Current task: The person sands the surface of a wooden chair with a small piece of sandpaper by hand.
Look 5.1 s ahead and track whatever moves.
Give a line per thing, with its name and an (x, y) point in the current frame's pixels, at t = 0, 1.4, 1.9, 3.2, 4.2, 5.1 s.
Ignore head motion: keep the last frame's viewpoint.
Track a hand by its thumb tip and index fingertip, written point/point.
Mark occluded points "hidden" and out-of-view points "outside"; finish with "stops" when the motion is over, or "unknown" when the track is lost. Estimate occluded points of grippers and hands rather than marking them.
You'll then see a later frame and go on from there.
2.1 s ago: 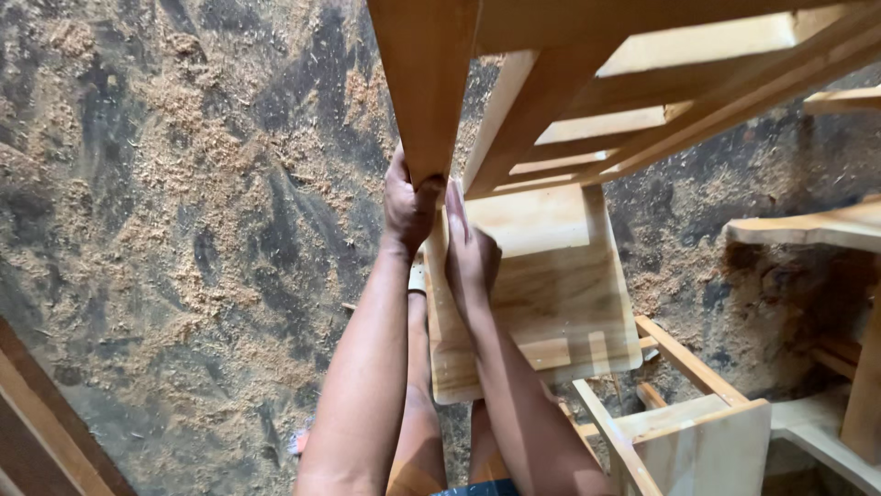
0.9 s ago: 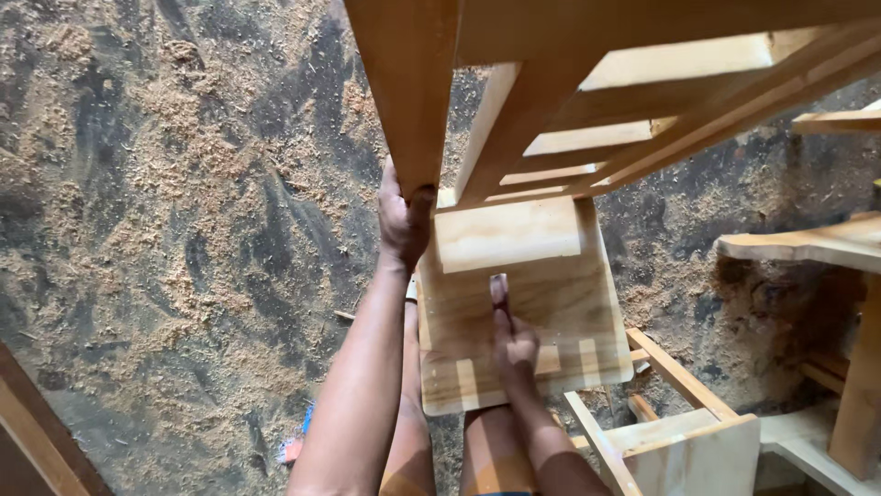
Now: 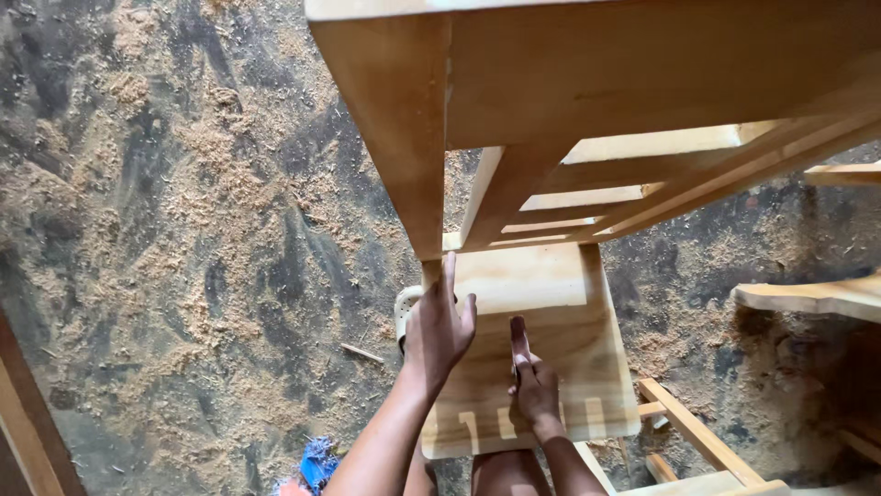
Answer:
small folded piece of sandpaper: (519, 336) (462, 269) (455, 269) (451, 268) (514, 279) (492, 251)
left hand: (470, 298)/(445, 254) (448, 333)/(423, 319) (434, 339)/(423, 325) (440, 340)/(420, 331) (453, 336)/(410, 308) (448, 326)/(442, 291)
right hand: (516, 351)/(510, 368) (457, 293)/(463, 281) (454, 282)/(456, 256) (447, 274)/(453, 249) (523, 294)/(530, 282) (485, 253)/(487, 235)

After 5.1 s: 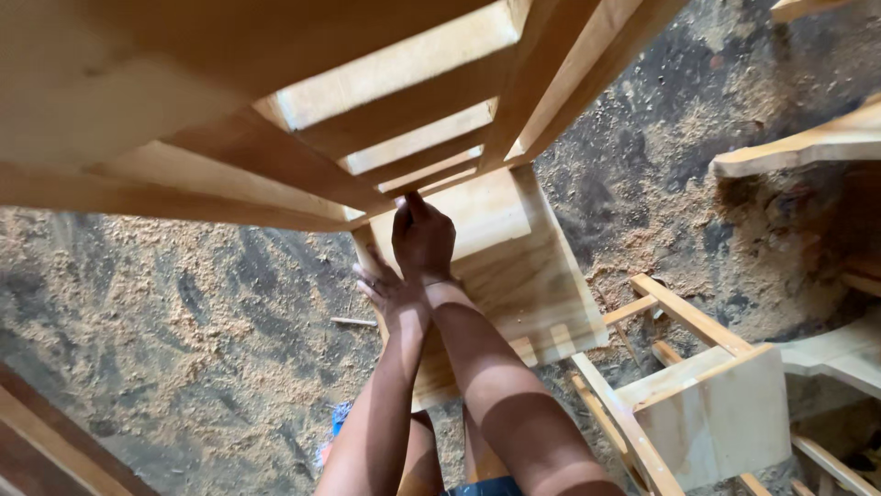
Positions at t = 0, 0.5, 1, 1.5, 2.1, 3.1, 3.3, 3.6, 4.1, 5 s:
small folded piece of sandpaper: (412, 201) (406, 216) (412, 215) (397, 188) (402, 207) (402, 197) (404, 203) (406, 208) (412, 205) (482, 283)
left hand: (415, 285)/(399, 253) (409, 270)/(394, 245) (422, 286)/(393, 260) (379, 192)/(351, 152) (385, 207)/(368, 178) (387, 223)/(354, 180) (388, 217)/(353, 172) (392, 221)/(351, 182) (396, 228)/(364, 187) (400, 200)/(348, 191)
right hand: (404, 205)/(403, 186) (414, 230)/(412, 206) (412, 212)/(412, 193) (406, 195)/(402, 175) (408, 211)/(404, 189) (402, 197)/(400, 184) (411, 216)/(405, 189) (412, 224)/(407, 196) (410, 205)/(413, 200) (491, 299)/(489, 275)

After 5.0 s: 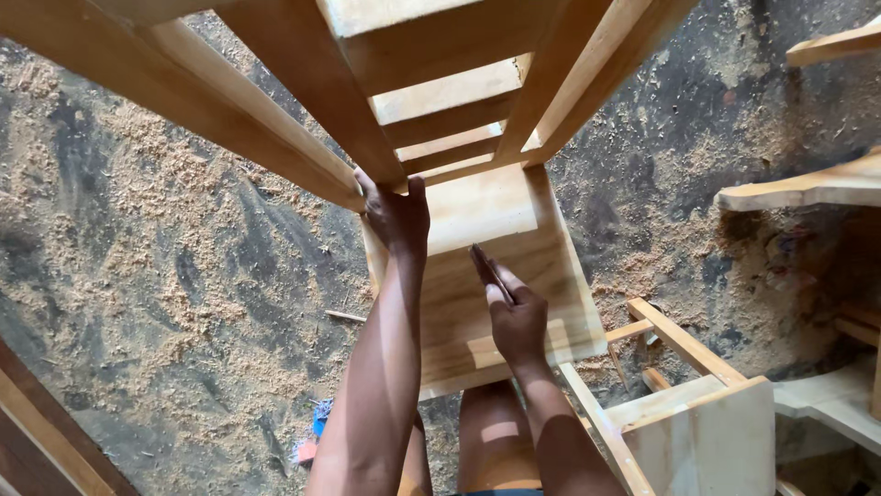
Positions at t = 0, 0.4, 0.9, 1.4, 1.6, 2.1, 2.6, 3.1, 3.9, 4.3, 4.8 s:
small folded piece of sandpaper: (486, 269) (430, 187) (423, 173) (450, 243) (462, 230) (429, 188) (433, 184) (425, 177) stops
left hand: (412, 181)/(363, 166) (401, 193)/(359, 152) (403, 191)/(388, 162) (404, 213)/(378, 168) (422, 191)/(385, 170) (406, 202)/(387, 169) (408, 197)/(388, 157) (405, 200)/(389, 165) (402, 177)/(384, 171) stops
right hand: (493, 285)/(493, 261) (438, 197)/(434, 176) (426, 184)/(422, 168) (461, 252)/(453, 232) (477, 251)/(470, 225) (433, 206)/(430, 172) (435, 206)/(427, 176) (428, 187)/(423, 173) stops

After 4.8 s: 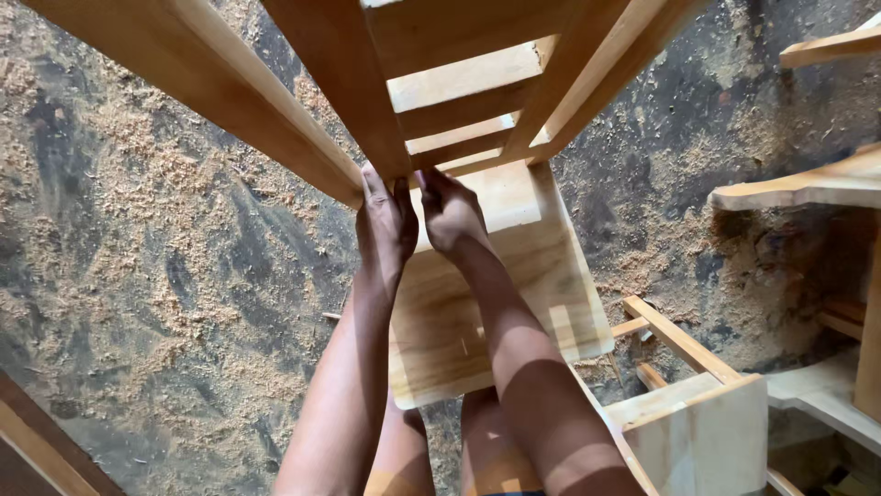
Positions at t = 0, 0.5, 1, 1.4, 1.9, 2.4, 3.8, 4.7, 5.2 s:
small folded piece of sandpaper: (421, 179) (426, 172) (420, 173) (456, 212) (426, 177) (429, 168) (431, 166) (424, 169) (428, 173)
left hand: (397, 171)/(384, 166) (397, 163)/(389, 154) (400, 172)/(386, 164) (397, 171)/(387, 163) (397, 173)/(385, 157) (398, 172)/(389, 161) (393, 165)/(383, 150) (395, 164)/(383, 147) (396, 174)/(386, 161)
right hand: (424, 187)/(419, 170) (431, 210)/(426, 176) (422, 176)/(419, 169) (461, 236)/(463, 203) (426, 170)/(439, 205) (426, 167)/(437, 193) (435, 202)/(427, 157) (447, 222)/(425, 165) (444, 213)/(423, 171)

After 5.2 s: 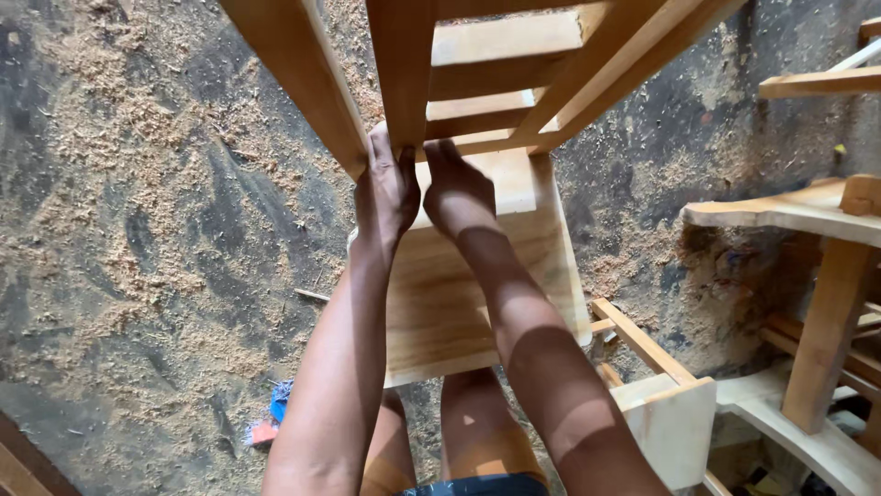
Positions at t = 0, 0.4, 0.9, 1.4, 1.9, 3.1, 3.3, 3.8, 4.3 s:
small folded piece of sandpaper: (434, 147) (436, 142) (436, 141) (438, 213) (439, 144) (448, 147) stops
left hand: (407, 143)/(395, 129) (408, 135)/(396, 124) (408, 139)/(400, 127) (405, 138)/(390, 120) (405, 132)/(395, 129) (421, 137)/(402, 119) (428, 142)/(403, 126) (422, 141)/(401, 120) (417, 143)/(394, 123)
right hand: (446, 190)/(428, 145) (450, 201)/(434, 146) (446, 177)/(431, 143) (463, 233)/(436, 207) (441, 181)/(432, 138) (449, 150)/(455, 134) (446, 150)/(445, 136) (449, 140)/(447, 135) (444, 151)/(449, 148)

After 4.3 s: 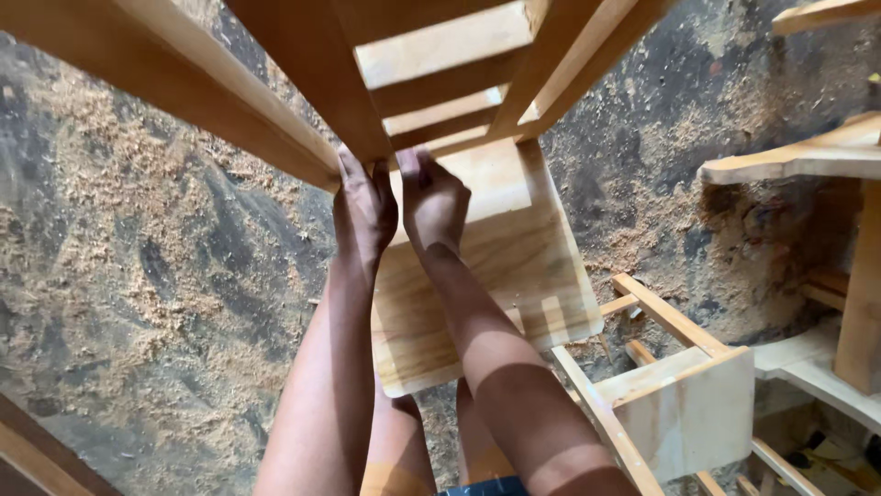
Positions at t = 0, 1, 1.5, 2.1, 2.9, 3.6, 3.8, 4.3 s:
small folded piece of sandpaper: (409, 163) (406, 157) (447, 229) (414, 158) (405, 149) stops
right hand: (409, 163)/(416, 158) (406, 152)/(406, 148) (440, 248)/(440, 212) (415, 157)/(424, 139) (408, 158)/(409, 140) (412, 163)/(419, 142) (408, 153)/(410, 134) (410, 163)/(409, 139)

